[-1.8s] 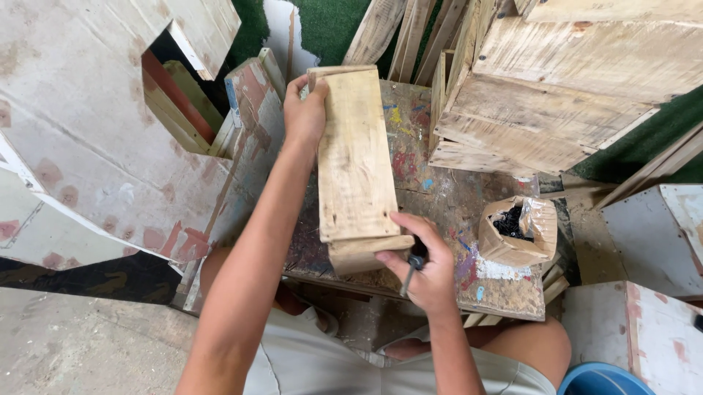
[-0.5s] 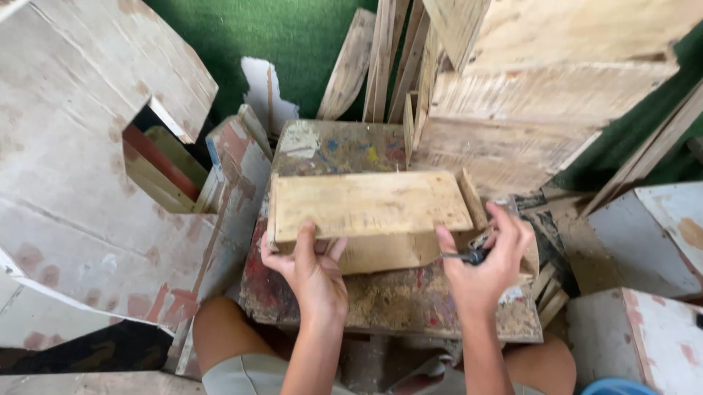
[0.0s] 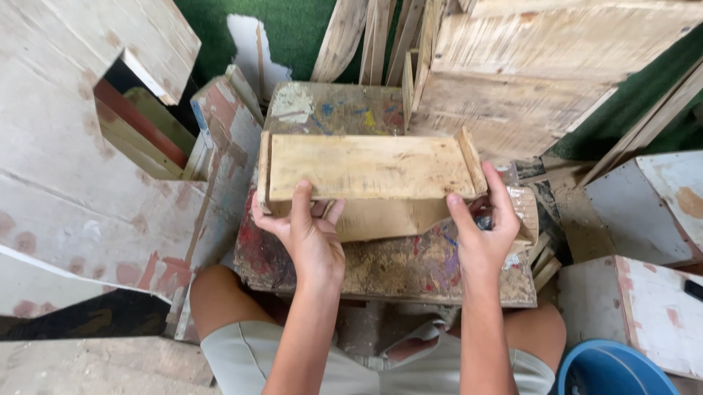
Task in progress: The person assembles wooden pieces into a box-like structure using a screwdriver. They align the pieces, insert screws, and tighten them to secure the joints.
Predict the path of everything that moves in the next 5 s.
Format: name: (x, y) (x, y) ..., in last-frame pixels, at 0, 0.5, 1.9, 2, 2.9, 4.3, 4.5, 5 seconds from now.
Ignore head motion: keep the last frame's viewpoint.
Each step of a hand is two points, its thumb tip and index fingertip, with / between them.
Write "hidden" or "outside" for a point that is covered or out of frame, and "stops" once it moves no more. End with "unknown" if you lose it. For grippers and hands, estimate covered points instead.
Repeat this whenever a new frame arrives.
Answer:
black-handled screwdriver: (483, 222) (478, 218) (462, 215) (463, 216) (464, 220) stops
left hand: (305, 182)/(258, 194) (300, 184)/(256, 196) (296, 183)/(258, 191) (297, 184)/(258, 192) (303, 179)/(259, 186) (300, 169)/(262, 181) (301, 173)/(263, 183) (304, 177)/(263, 185)
right hand: (447, 196)/(486, 165) (446, 192)/(483, 161) (435, 194)/(483, 163) (439, 191)/(483, 162) (438, 196)/(487, 165) stops

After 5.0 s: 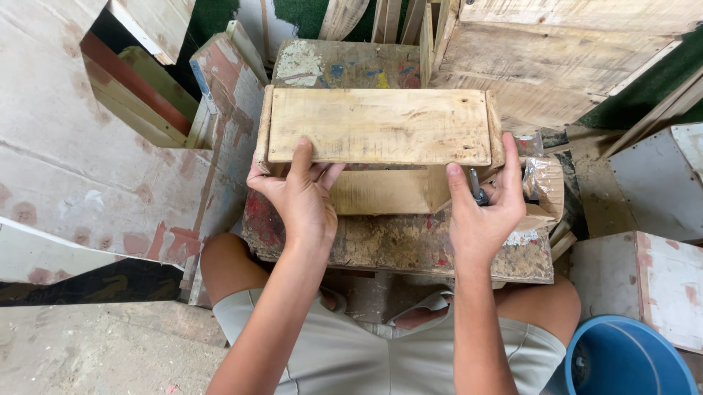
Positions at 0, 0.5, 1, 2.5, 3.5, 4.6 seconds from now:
U-shaped wooden frame: (381, 191) (381, 191) (366, 193) (369, 199) (367, 194) (367, 194)
short flat wooden plank: (379, 126) (380, 123) (380, 127) (381, 151) (353, 239) (355, 238)
black-handled screwdriver: (478, 191) (481, 191) (486, 194) (461, 203) (524, 289) (504, 190)
left hand: (304, 143)/(261, 152) (312, 140)/(266, 150) (295, 194)/(269, 163) (302, 182)/(250, 134) (360, 264)/(335, 217) (361, 256)/(337, 214)
right hand: (451, 164)/(510, 133) (453, 162)/(511, 131) (457, 164)/(511, 129) (453, 163)/(456, 161) (506, 269)/(513, 262) (518, 199)/(514, 201)

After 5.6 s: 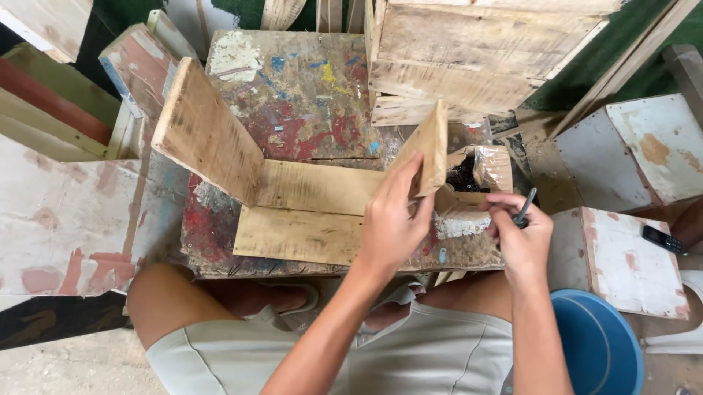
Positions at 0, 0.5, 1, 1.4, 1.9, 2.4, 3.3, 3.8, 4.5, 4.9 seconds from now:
U-shaped wooden frame: (316, 188) (287, 205) (280, 204) (284, 198) (294, 189) (296, 184) (296, 182) (273, 192) (296, 204) (297, 201)
black-handled screwdriver: (523, 213) (520, 235) (420, 293) (376, 310) (373, 304) (379, 271) (382, 250) (395, 297) (389, 341) (378, 327)
small black screw: hidden hidden (363, 241) (329, 255) (328, 251) (328, 240) (326, 236) (308, 239) hidden hidden
left hand: (429, 190)/(420, 154) (387, 190)/(389, 171) (331, 254)/(334, 230) (338, 250)/(332, 232) (332, 246)/(331, 232) (331, 237)/(333, 217) (325, 239)/(326, 223) (314, 253)/(268, 247) (318, 227)/(329, 223) (315, 228)/(322, 221)
right hand: (495, 212)/(490, 196) (468, 202)/(476, 197) (355, 245)/(367, 248) (321, 268)/(335, 266) (319, 268)/(333, 262) (318, 258)/(334, 256) (314, 247)/(332, 239) (391, 318)/(397, 279) (384, 362)/(391, 329) (376, 347)/(386, 313)

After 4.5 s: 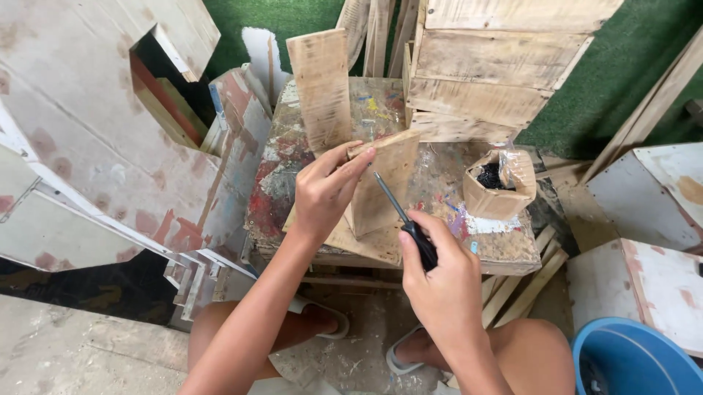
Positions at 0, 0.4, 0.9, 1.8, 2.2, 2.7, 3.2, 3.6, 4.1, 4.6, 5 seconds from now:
U-shaped wooden frame: (346, 165) (345, 163) (345, 163) (340, 163) (342, 161) (344, 163) (345, 162) (345, 163) (346, 142) (338, 127) (347, 125)
black-handled screwdriver: (410, 225) (402, 215) (400, 216) (406, 212) (412, 210) (405, 220) (405, 222) (410, 216) (401, 211) (394, 210) (409, 229)
small black screw: hidden hidden (365, 165) (362, 164) (361, 165) (359, 161) (361, 162) (360, 160) (370, 153) (362, 148) (365, 172)
left hand: (363, 164)/(372, 149) (361, 166)/(367, 152) (359, 169)/(366, 153) (358, 166)/(363, 152) (357, 168)/(359, 153) (354, 173)/(340, 147) (357, 173)/(346, 150) (357, 172)/(346, 150) (366, 165)/(355, 143) (357, 159)/(348, 138) (358, 167)/(347, 148)
right hand: (406, 241)/(411, 216) (401, 229)/(408, 205) (399, 245)/(413, 202) (410, 251)/(441, 216) (429, 244)/(452, 223) (422, 254)/(443, 231) (415, 258)/(442, 242) (421, 250)/(444, 232) (402, 239)/(406, 245) (393, 240)/(394, 251) (415, 253)/(433, 239)

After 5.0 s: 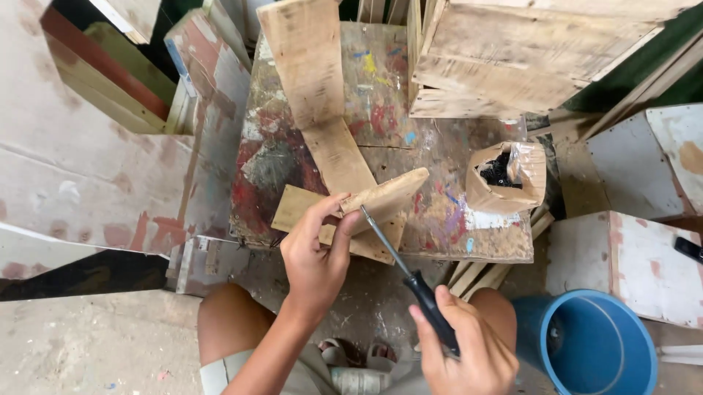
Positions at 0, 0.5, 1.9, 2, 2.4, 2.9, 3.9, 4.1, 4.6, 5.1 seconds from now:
U-shaped wooden frame: (341, 162) (326, 175) (327, 209) (333, 209) (326, 207) stops
black-handled screwdriver: (415, 282) (423, 277) (443, 276) (445, 273) (445, 269) (441, 267) (442, 280) (448, 267) (452, 274) (445, 275)
small black screw: (362, 207) (368, 205) (384, 220) (384, 218) (383, 215) (380, 216) (384, 224) (386, 218) (392, 224) (385, 223)
left hand: (356, 215)/(343, 196) (362, 218)/(347, 200) (373, 222)/(363, 209) (373, 222)/(363, 209) (373, 221)/(363, 208) (370, 224)/(361, 209) (375, 231)/(367, 220) (376, 232)/(367, 221) stops
right hand: (421, 310)/(443, 301) (436, 319)/(457, 298) (466, 306)/(463, 284) (451, 314)/(481, 287) (464, 307)/(482, 283) (497, 280)/(454, 281) (447, 305)/(465, 286) (453, 296)/(498, 261) (465, 297)/(480, 281) (448, 299)/(463, 276)

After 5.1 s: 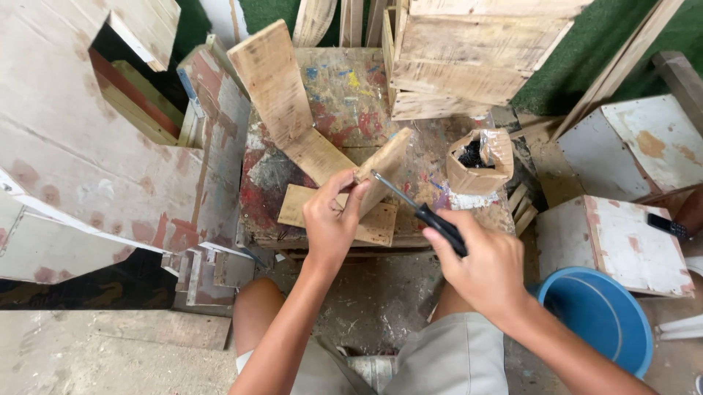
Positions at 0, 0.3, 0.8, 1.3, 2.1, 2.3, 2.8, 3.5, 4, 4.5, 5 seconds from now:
black-handled screwdriver: (423, 213) (427, 211) (423, 202) (425, 197) (424, 207) (422, 207) (424, 207) (419, 217) (420, 215) (425, 215) (458, 232)
right hand: (427, 231)/(437, 214) (439, 242)/(453, 218) (446, 229)/(463, 208) (455, 227)/(472, 209) (448, 240)/(468, 222) (450, 237)/(461, 215) (464, 223)/(441, 225) (437, 247)/(450, 222) (430, 240)/(449, 223) (438, 230)/(444, 215) (475, 228)/(458, 228)

